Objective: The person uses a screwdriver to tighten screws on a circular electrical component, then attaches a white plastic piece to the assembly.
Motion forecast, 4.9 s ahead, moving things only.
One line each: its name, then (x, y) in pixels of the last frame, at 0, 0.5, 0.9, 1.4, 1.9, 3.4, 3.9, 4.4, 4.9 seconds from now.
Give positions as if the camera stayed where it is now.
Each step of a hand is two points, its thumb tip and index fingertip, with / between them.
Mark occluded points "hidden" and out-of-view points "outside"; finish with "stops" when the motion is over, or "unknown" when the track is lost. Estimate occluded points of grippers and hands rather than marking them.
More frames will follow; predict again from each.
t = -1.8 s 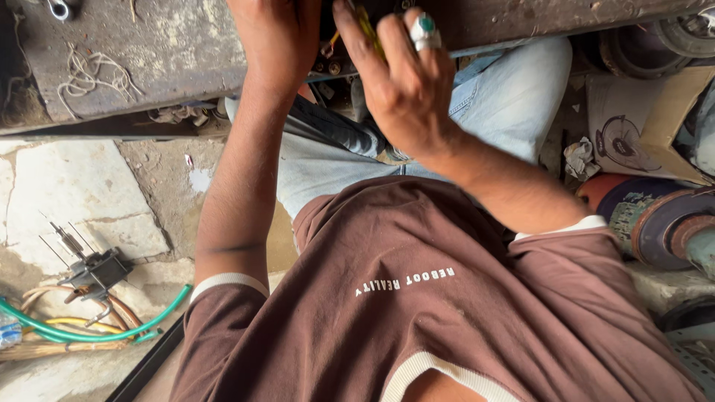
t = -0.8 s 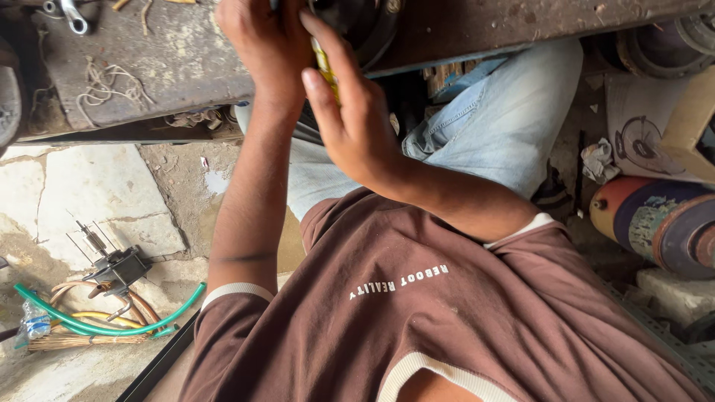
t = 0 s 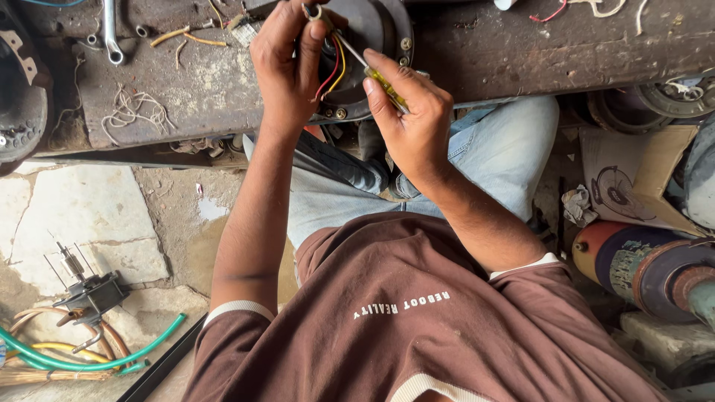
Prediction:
yellow-handled screwdriver: (373, 75) (372, 71) (374, 69) (375, 69) (369, 66) (388, 55) (382, 70) (365, 41) (364, 50)
round black motor with shaft and coloured wires: (347, 56) (348, 55) (347, 57) (344, 61) (333, 60) (343, 56) (346, 71) (352, 62) (350, 65)
left hand: (322, 15)/(328, 7) (324, 18)/outside (325, 18)/outside (323, 23)/(330, 21) (324, 22)/(317, 17) (349, 29)/(329, 19) (350, 30)/(341, 35) outside (376, 17)/(360, 33)
right hand: (368, 81)/(371, 52) (370, 77)/(372, 49) (372, 77)/(373, 49) (369, 75)/(371, 47) (365, 74)/(365, 44) (382, 70)/(374, 45) (382, 81)/(376, 52) (389, 68)/(373, 40) (377, 64)/(385, 58)

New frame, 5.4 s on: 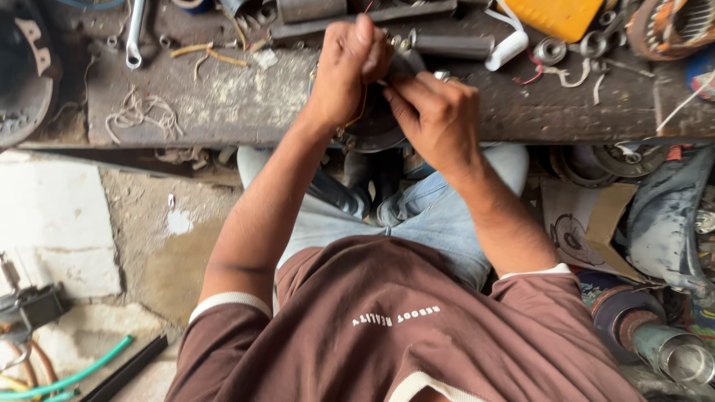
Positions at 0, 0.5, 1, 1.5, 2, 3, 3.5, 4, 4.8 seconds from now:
yellow-handled screwdriver: (385, 84) (384, 81) (387, 82) (389, 83) (393, 81) (392, 88) (372, 81) (399, 87) (413, 65)
left hand: (363, 20)/(357, 72) (344, 19)/(364, 56) (383, 53)/(361, 39) (386, 57)/(374, 43) (378, 52)/(371, 45) (380, 67)/(368, 61) (370, 65)/(366, 70) (361, 73)/(361, 61) (358, 89)/(357, 49)
right hand: (386, 89)/(393, 89) (386, 85)/(395, 79) (388, 82)/(395, 72) (394, 84)/(395, 100) (390, 92)/(399, 81) (391, 101)/(387, 79) (381, 101)/(366, 75) (378, 94)/(389, 78) (377, 65)/(401, 60)

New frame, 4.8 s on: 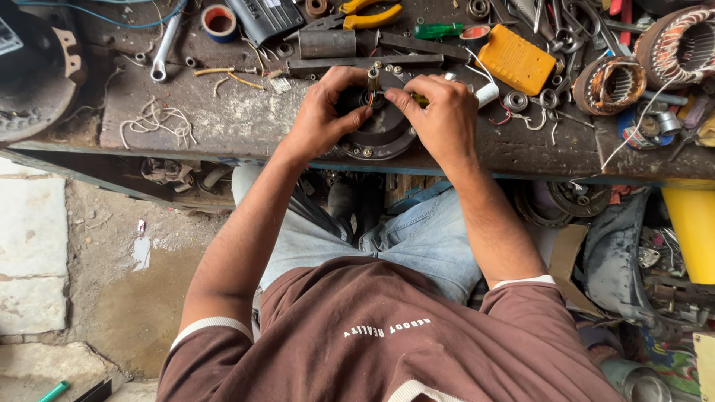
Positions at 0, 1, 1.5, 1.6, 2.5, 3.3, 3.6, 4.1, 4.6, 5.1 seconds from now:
yellow-handled screwdriver: (414, 98) (410, 100) (394, 104) (394, 108) hidden (405, 108) (408, 108) (410, 108) (410, 104) (385, 112)
right hand: (386, 95)/(404, 94) (380, 99)/(405, 100) (374, 110)/(403, 101) (374, 114)/(399, 103) (384, 111)/(390, 106) (387, 106)/(397, 110) (390, 106)/(399, 109) (389, 107)/(399, 109) (387, 106)/(398, 107) (383, 117)/(396, 114)

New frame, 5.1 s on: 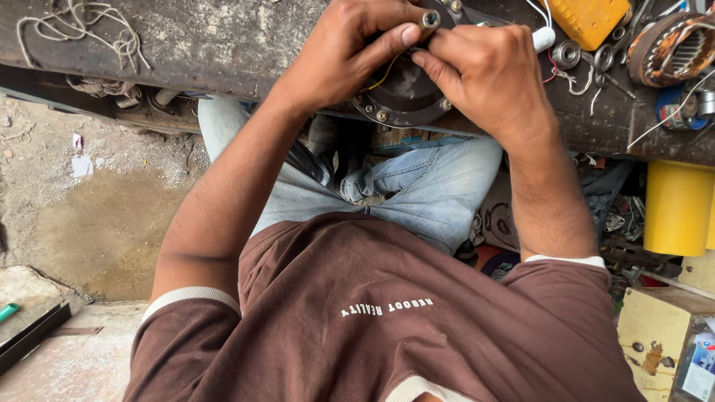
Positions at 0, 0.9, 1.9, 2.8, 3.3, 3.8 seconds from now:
round black motor with shaft and coloured wires: (409, 65) (408, 45) (406, 56) (404, 53) (403, 52) (403, 46)
left hand: (418, 34)/(428, 17) (405, 6)/outside (385, 51)/(393, 28) unknown
right hand: (419, 59)/(437, 57) (399, 120)/(430, 124) (431, 56)/(444, 36) (444, 21)/(457, 32) (428, 29)/(460, 4) (422, 36)/(460, 2)

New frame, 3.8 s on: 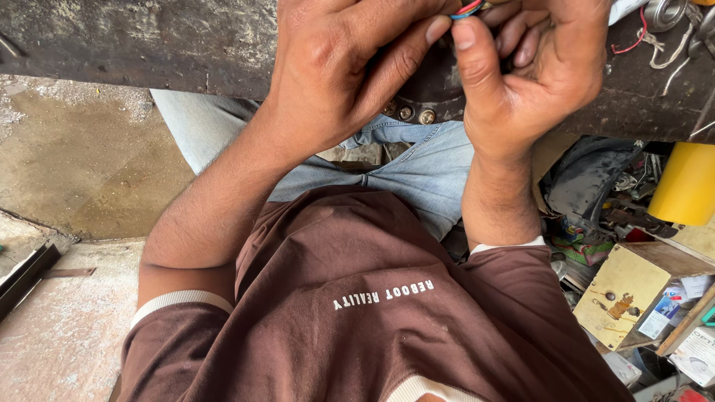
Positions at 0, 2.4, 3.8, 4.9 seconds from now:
round black motor with shaft and coloured wires: (436, 56) (434, 41) outside (407, 2)
left hand: (420, 34)/(437, 9) (422, 41)/(405, 29) outside unknown
right hand: (461, 20)/outside (519, 38)/(550, 32) (453, 109)/(558, 20) (459, 78)/(491, 55)

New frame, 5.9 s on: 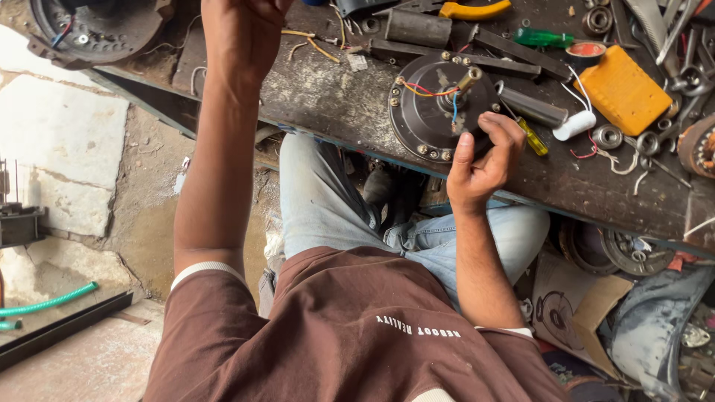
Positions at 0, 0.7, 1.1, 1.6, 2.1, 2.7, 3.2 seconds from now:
round black motor with shaft and coloured wires: (444, 108) (444, 108) (444, 113) (446, 118) (446, 123) (452, 114) (452, 114)
white plastic piece: hidden (453, 186) (536, 149) (518, 152) (510, 158) (466, 112) (465, 130)
left hand: outside/(248, 1) (446, 189)/(449, 182) (466, 109)/(444, 73) (470, 101)/(456, 80) (462, 99)/(464, 83) (454, 151)/(438, 117) (445, 145)/(453, 113)
right hand: (465, 133)/(481, 122) (440, 203)/(460, 193) (539, 157)/(549, 162) (513, 155)/(530, 159) (507, 171)/(523, 164) (475, 96)/(485, 96) (476, 144)/(485, 138)

